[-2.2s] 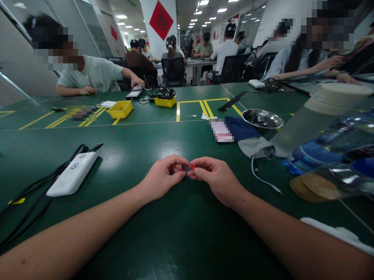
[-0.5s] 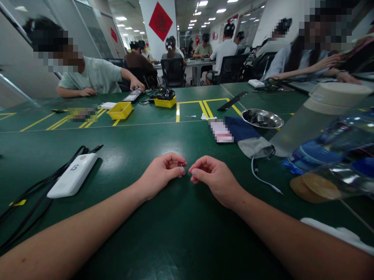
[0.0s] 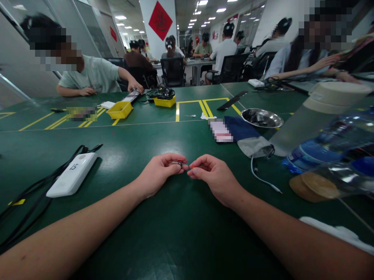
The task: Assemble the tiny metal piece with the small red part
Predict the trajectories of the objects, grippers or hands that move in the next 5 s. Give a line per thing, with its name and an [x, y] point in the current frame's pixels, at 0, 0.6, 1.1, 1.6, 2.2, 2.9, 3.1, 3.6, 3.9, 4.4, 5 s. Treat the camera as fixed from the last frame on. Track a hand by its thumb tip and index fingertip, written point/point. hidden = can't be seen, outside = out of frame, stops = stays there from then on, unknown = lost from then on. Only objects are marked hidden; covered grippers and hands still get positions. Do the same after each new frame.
tiny metal piece: [181, 165] [185, 164] [184, 165] [185, 167] [186, 167] [186, 166] [186, 167] [187, 168] [187, 169] [188, 171] [189, 175]
small red part: [191, 168] hidden hidden [192, 167] [193, 168] [193, 168] [193, 168] [192, 168] [191, 170] [191, 172] [188, 180]
left hand: [183, 168]/[187, 160] [184, 169]/[184, 163] [185, 171]/[183, 166] [185, 169]/[185, 164] [186, 172]/[185, 165] [183, 169]/[185, 164] [184, 168]/[186, 165] [185, 168]/[189, 165] [185, 169]/[189, 166] stops
right hand: [192, 170]/[194, 167] [193, 168]/[195, 165] [192, 172]/[191, 166] [191, 172]/[192, 167] [192, 172]/[192, 167] [190, 172]/[192, 166] [190, 173]/[192, 166] [190, 173]/[191, 167] [190, 175]/[191, 169] [189, 178]/[191, 169] [189, 181]/[184, 174]

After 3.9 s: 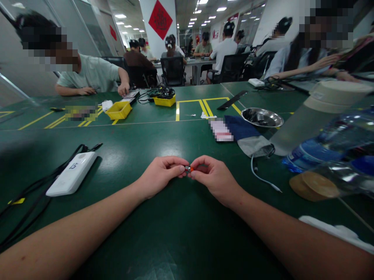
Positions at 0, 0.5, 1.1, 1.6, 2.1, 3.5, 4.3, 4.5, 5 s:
tiny metal piece: [188, 168] [188, 170] [189, 175] [180, 167] [172, 161] hidden hidden hidden hidden
small red part: [192, 169] [191, 172] [189, 179] [180, 167] [173, 157] hidden hidden hidden hidden
tiny metal piece: hidden hidden hidden hidden hidden hidden [168, 167] [179, 176] [178, 178]
small red part: hidden hidden hidden hidden hidden [115, 151] [164, 174] [176, 184] [182, 184]
left hand: [185, 169]/[189, 165] [186, 170]/[190, 166] [189, 171]/[192, 167] [191, 173]/[195, 168] [176, 158]/[179, 159] [102, 128]/[117, 134] [161, 143]/[178, 144] [178, 170]/[188, 168] [173, 186]/[185, 182]
right hand: [190, 175]/[191, 168] [189, 178]/[191, 168] [189, 181]/[185, 173] [187, 180]/[184, 163] [190, 175]/[186, 164] [188, 177]/[184, 174] [191, 174]/[187, 173] [196, 176]/[189, 177] [186, 194]/[183, 193]

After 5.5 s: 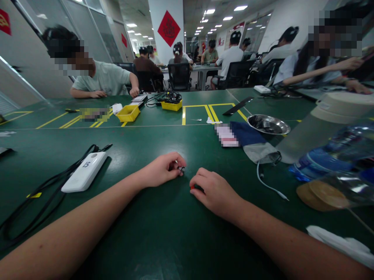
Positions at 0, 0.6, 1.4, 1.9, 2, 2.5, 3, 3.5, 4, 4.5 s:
tiny metal piece: [181, 170] [184, 170] [189, 171] [190, 172] [190, 172] [190, 171] [191, 172] [192, 172] [190, 169] [193, 173]
small red part: [193, 187] [195, 181] [197, 171] [198, 173] [198, 173] [198, 171] [198, 171] [199, 171] [199, 170] [197, 173]
left hand: [180, 173]/[185, 169] [192, 181]/[194, 176] [192, 170]/[194, 166] [192, 170]/[195, 166] [192, 170]/[195, 166] [191, 168]/[194, 166] [192, 170]/[194, 167] [193, 171]/[195, 167] [187, 164]/[194, 165] [193, 174]/[195, 168]
right hand: [193, 190]/[193, 189] [199, 175]/[197, 171] [200, 172]/[198, 168] [200, 171]/[196, 170] [200, 171]/[196, 169] [200, 170]/[196, 169] [199, 171]/[196, 170] [200, 171]/[196, 170] [201, 168]/[198, 170] [199, 175]/[197, 173]

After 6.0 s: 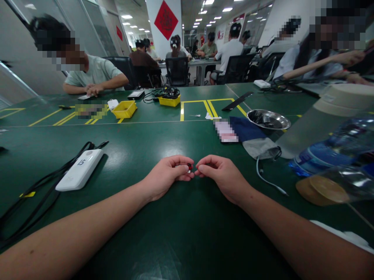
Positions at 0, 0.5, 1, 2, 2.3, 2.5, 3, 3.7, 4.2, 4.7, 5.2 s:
left hand: [192, 168]/[194, 164] [193, 169]/[194, 164] [187, 162]/[195, 161] [187, 160]/[194, 162] [193, 171]/[195, 165] [191, 169]/[195, 164] [190, 168]/[194, 161] [193, 170]/[194, 164] [189, 165]/[196, 162] [193, 175]/[195, 167] [192, 175]/[195, 168]

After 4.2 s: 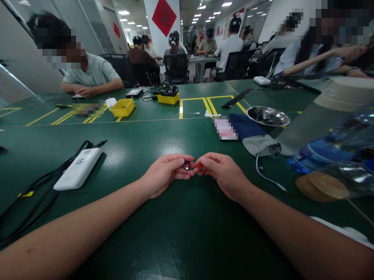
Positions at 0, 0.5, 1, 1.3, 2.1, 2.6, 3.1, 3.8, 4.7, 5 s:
left hand: [188, 163]/[195, 160] [192, 172]/[194, 164] [191, 172]/[194, 165] [191, 173]/[194, 165] [191, 174]/[193, 166] [189, 165]/[193, 160] [189, 165]/[192, 162] [189, 165]/[190, 164] [190, 167]/[192, 162] [190, 171]/[189, 163]
right hand: [200, 161]/[197, 165] [197, 169]/[196, 162] [196, 170]/[193, 164] [196, 170]/[193, 165] [196, 172]/[193, 166] [197, 170]/[195, 166] [199, 165]/[198, 163] [200, 165]/[197, 161] [198, 168]/[197, 162] [199, 168]/[197, 161]

